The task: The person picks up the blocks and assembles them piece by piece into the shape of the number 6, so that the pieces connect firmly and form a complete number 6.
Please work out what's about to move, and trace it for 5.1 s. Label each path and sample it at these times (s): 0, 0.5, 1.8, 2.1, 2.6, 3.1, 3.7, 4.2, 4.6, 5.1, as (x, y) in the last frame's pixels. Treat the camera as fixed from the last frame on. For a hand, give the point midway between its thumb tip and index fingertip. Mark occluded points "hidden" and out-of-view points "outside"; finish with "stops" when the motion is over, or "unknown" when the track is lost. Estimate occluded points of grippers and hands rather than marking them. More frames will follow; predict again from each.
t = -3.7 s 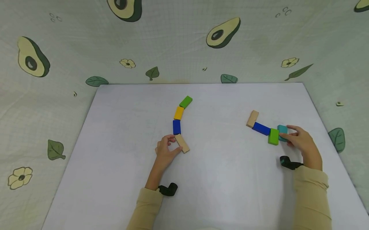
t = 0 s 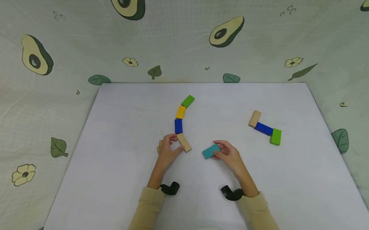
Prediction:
teal block: (212, 151) (206, 151) (202, 151) stops
right hand: (216, 148) (211, 150) (208, 151) (207, 151) (208, 151) (207, 151) (208, 150) (226, 144) (257, 139) (283, 136)

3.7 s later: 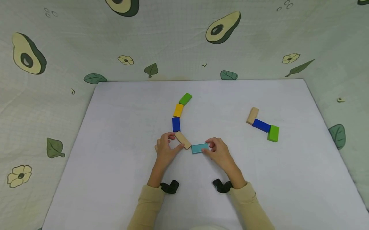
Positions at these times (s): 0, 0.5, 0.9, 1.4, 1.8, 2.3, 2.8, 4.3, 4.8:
green block: (273, 133) (273, 133) (273, 133) (273, 133) (273, 133) (273, 133) (273, 133) (264, 136) (232, 137)
right hand: (206, 148) (223, 142) (255, 135) (281, 133) (285, 131) (281, 131) (279, 131) (273, 134) (249, 139)

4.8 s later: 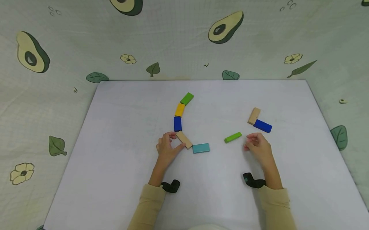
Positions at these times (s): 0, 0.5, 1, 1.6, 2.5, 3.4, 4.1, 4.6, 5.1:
green block: (233, 137) (232, 136) (223, 137) (219, 140) stops
right hand: (250, 139) (237, 134) (230, 134) (221, 137) (221, 140) (222, 138) (254, 127) (269, 125) (272, 127)

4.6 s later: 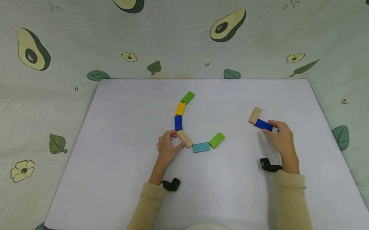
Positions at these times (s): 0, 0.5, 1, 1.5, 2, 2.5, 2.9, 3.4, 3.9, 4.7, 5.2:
blue block: (264, 125) (264, 125) (264, 125) (264, 126) (260, 129) (251, 128) (241, 128) (229, 128) (225, 126) (220, 125) (219, 125)
right hand: (270, 125) (273, 127) (273, 128) (272, 131) (268, 133) (260, 133) (248, 134) (236, 133) (232, 131) (228, 129) (226, 128)

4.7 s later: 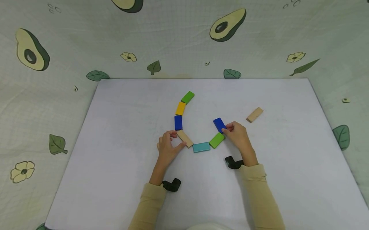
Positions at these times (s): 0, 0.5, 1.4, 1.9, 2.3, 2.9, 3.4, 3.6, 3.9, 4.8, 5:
right hand: (228, 129) (226, 128) (224, 127) (224, 127) (225, 126) (240, 121) (259, 115) (261, 114) (260, 115) (255, 119) (255, 120)

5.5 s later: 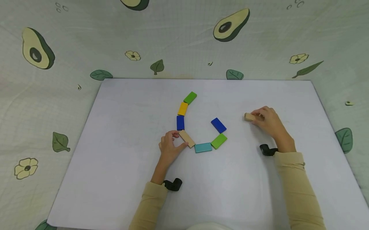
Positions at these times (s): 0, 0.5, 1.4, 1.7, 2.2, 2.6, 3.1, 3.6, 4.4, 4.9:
plain wooden block: (252, 118) (237, 114) (201, 116) (195, 118) stops
right hand: (256, 118) (241, 115) (202, 116) (196, 118) (192, 119) (193, 116) (193, 117) (195, 113) (218, 114) (224, 123)

